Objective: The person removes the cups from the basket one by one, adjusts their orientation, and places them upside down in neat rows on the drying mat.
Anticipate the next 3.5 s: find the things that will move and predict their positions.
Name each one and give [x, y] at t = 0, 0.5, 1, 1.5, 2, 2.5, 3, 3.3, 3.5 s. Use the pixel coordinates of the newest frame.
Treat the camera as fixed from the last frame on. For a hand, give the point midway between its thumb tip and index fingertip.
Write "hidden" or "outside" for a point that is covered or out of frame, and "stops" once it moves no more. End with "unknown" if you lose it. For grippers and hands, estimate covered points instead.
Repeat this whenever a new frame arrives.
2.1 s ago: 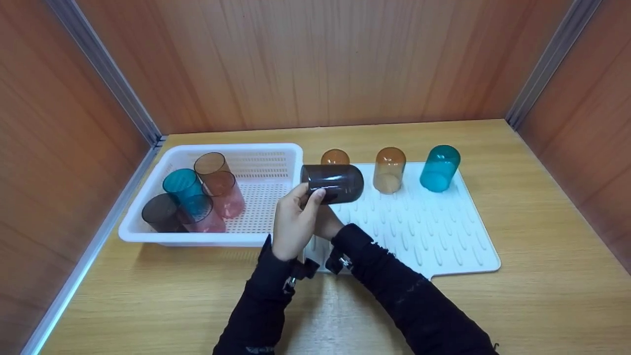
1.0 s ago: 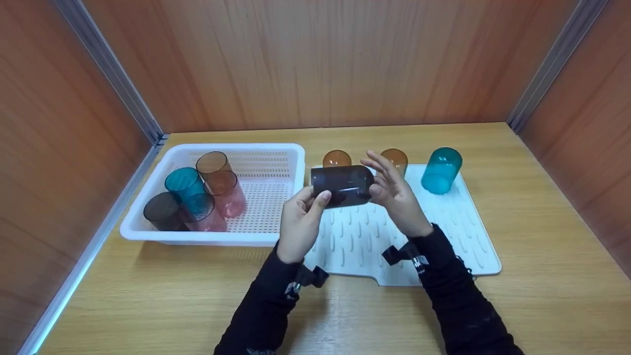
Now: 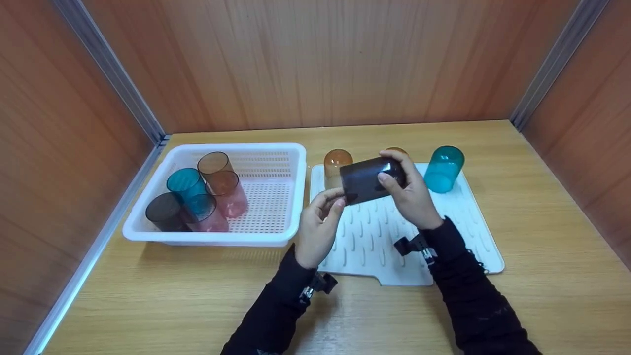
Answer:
dark gray plastic cup: [373, 179] [378, 167] [346, 184] [336, 201] [335, 202] [333, 201] [340, 195] stops
left hand: [340, 195] [348, 217] [341, 265] [340, 271] [341, 270] [340, 271] [341, 261] [314, 205] [282, 165]
right hand: [374, 165] [376, 152] [337, 170] [320, 192] [316, 193] [312, 184] [299, 185] [291, 189] [289, 191]

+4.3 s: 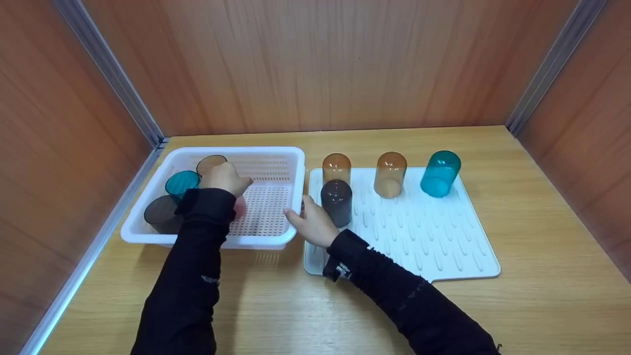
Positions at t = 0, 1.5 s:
pink plastic cup: [235, 202] [251, 186]

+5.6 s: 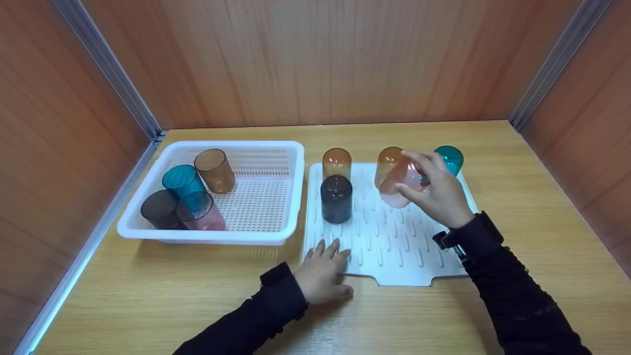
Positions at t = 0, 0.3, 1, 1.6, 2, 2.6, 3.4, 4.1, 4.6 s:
pink plastic cup: [404, 182] [399, 188] [393, 199] stops
pink plastic cup: [201, 213] [201, 213] [201, 213] [201, 213] [201, 213] [201, 213] [211, 217] [211, 214] [235, 203]
left hand: [347, 270] [343, 276] [344, 276] [346, 269] [342, 229] [273, 186] [219, 204] [214, 213] [230, 197]
right hand: [396, 170] [384, 178] [378, 188] [378, 181] [364, 180] [322, 197] [285, 199] [280, 204] [281, 205]

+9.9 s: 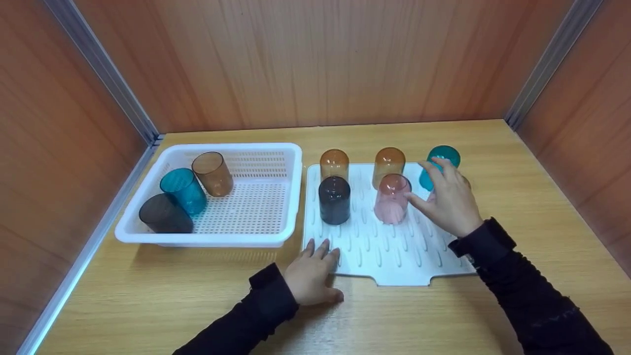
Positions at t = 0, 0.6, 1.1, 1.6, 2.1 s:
left hand: [336, 273] [323, 227] [295, 184] [273, 160] [238, 152]
right hand: [408, 180] [350, 203] [307, 213] [286, 211] [279, 211]

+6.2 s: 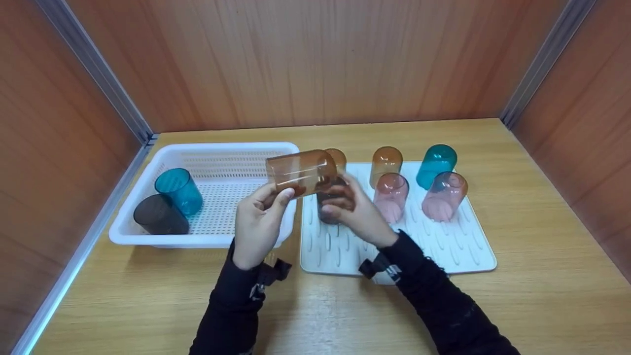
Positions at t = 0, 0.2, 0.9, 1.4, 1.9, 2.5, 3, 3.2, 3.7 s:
amber plastic cup: [302, 174] [323, 183] [351, 189] [373, 181] [358, 201] [329, 231] stops
left hand: [292, 188] [310, 197] [335, 202] [341, 207] [324, 243] [308, 259] [308, 261] [307, 261] [307, 255]
right hand: [324, 186] [347, 175] [352, 180] [372, 167] [349, 189] [314, 227] [309, 232] [307, 231] [305, 223]

